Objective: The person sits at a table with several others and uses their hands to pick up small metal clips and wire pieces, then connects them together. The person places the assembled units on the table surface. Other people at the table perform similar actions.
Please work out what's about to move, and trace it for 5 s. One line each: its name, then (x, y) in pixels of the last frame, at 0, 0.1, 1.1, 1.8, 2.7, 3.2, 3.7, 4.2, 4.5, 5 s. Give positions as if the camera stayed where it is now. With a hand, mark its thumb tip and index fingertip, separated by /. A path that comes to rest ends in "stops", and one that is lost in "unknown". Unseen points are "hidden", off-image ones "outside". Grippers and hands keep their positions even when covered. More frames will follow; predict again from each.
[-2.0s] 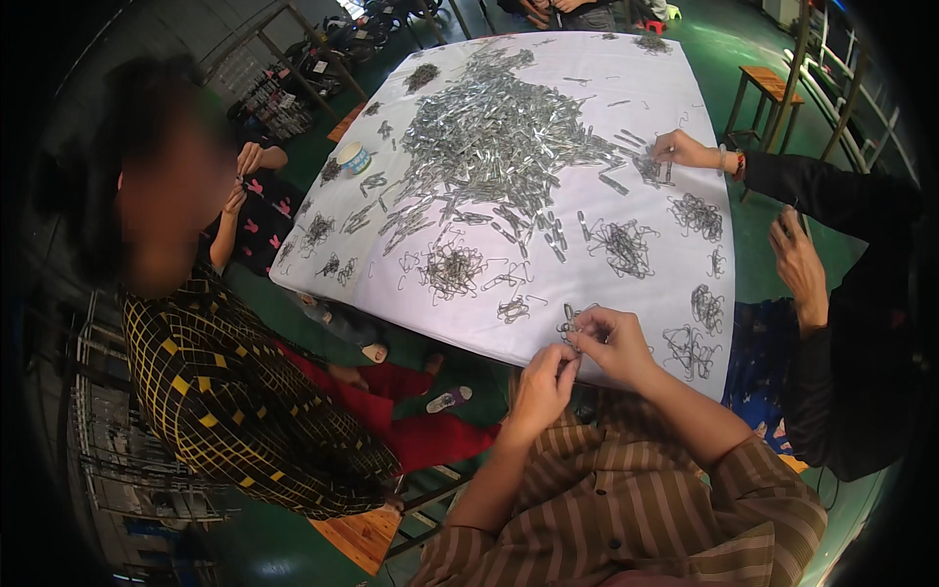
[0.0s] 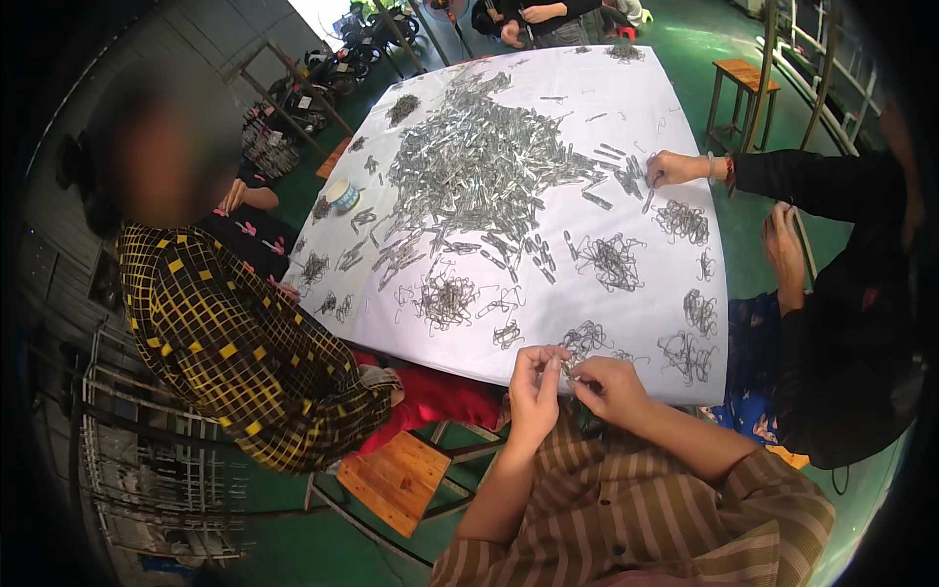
flat metal clip: (569, 242) (569, 242) (571, 238) (570, 311) (578, 365) (576, 367) (573, 366) (574, 369) (573, 371) (575, 388)
left hand: (554, 359)/(553, 356) (555, 360)/(554, 357) (583, 385)/(578, 383) (579, 379)/(574, 377) (579, 379)/(575, 373) (579, 384)/(576, 378) (582, 386)/(579, 381) (581, 395)/(576, 389) (580, 397)/(576, 390) (495, 326)/(491, 323)
right hand: (574, 382)/(576, 374) (574, 384)/(576, 376) (582, 249)/(581, 247) (581, 326)/(575, 321) (584, 361)/(586, 354) (586, 364)/(587, 356) (586, 366)/(587, 357) (590, 376)/(589, 365) (591, 377)/(590, 367) (592, 388)/(594, 382)

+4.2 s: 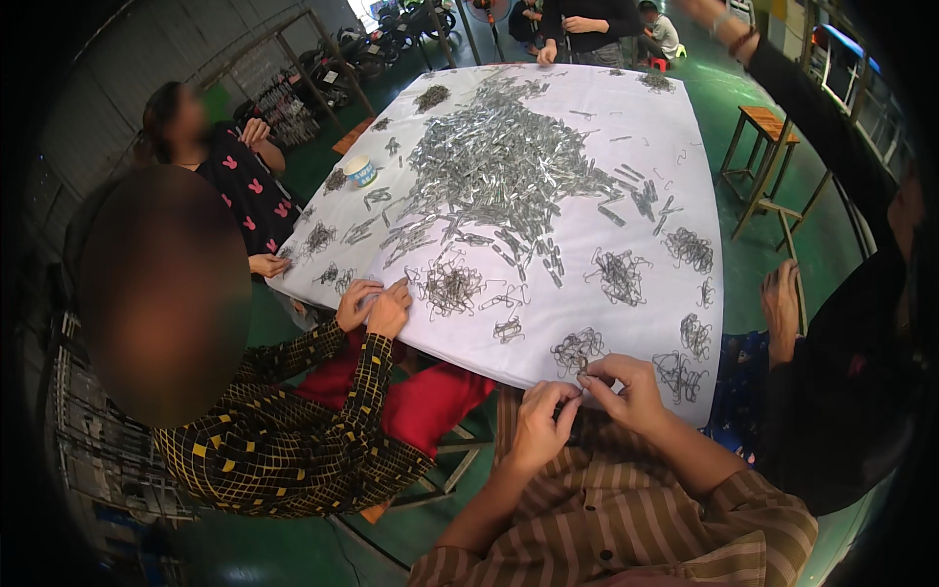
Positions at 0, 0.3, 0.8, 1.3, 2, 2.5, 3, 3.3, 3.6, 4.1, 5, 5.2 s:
chain of linked metal clips: (581, 411) (580, 412) (578, 418) (578, 420) (579, 412) (577, 409) (568, 397) (569, 400) (567, 405) (573, 414) (565, 409) (568, 406)
flat metal clip: (582, 368) (583, 370) (583, 385) (583, 383) (583, 370) (576, 375) (571, 378) (572, 383) (569, 387) hidden hidden hidden
flat metal clip: hidden hidden hidden hidden hidden hidden hidden hidden hidden (557, 281) (544, 319) (550, 338)
bent wire hook: hidden hidden hidden (500, 296) (526, 329) (568, 357) (567, 365) (570, 371) (569, 378) (574, 385) (564, 375) (567, 373)
left hand: (575, 400)/(572, 394) (574, 402)/(571, 394) (495, 325)/(491, 322) (490, 306)/(487, 307) (523, 325)/(522, 324) (566, 358)/(566, 353) (560, 366)/(559, 360) (563, 372)/(561, 366) (562, 380)/(560, 371) (564, 390)/(564, 383) (559, 384)/(559, 379) (561, 382)/(559, 377)
right hand: (588, 382)/(589, 372) (589, 382)/(589, 374) (588, 393)/(591, 389) (587, 394)/(590, 390) (587, 380)/(590, 375) (581, 386)/(582, 380) (574, 396)/(577, 388) (574, 399)/(577, 393) (573, 403)/(576, 394) (568, 314)/(572, 305) (556, 333)/(553, 332) (564, 353)/(555, 343)

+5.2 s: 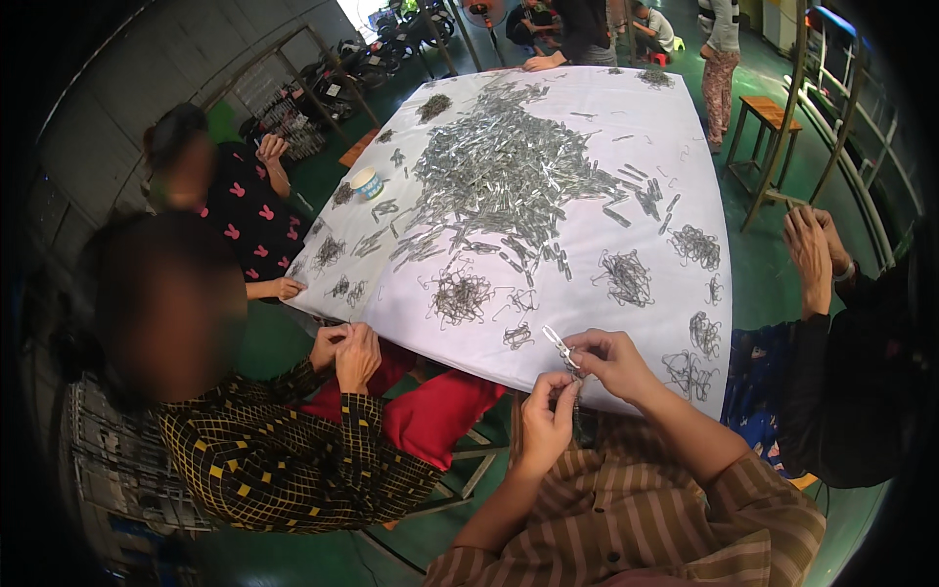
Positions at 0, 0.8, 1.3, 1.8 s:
flat metal clip: (558, 343) (565, 356) (580, 368) (577, 368)
left hand: (571, 387)/(569, 382) (572, 385)/(569, 381) (503, 331)/(502, 327) (494, 306)/(492, 309)
right hand: (572, 358)/(563, 349) (578, 369)/(577, 361) (589, 376)/(588, 371) (583, 378)/(584, 372)

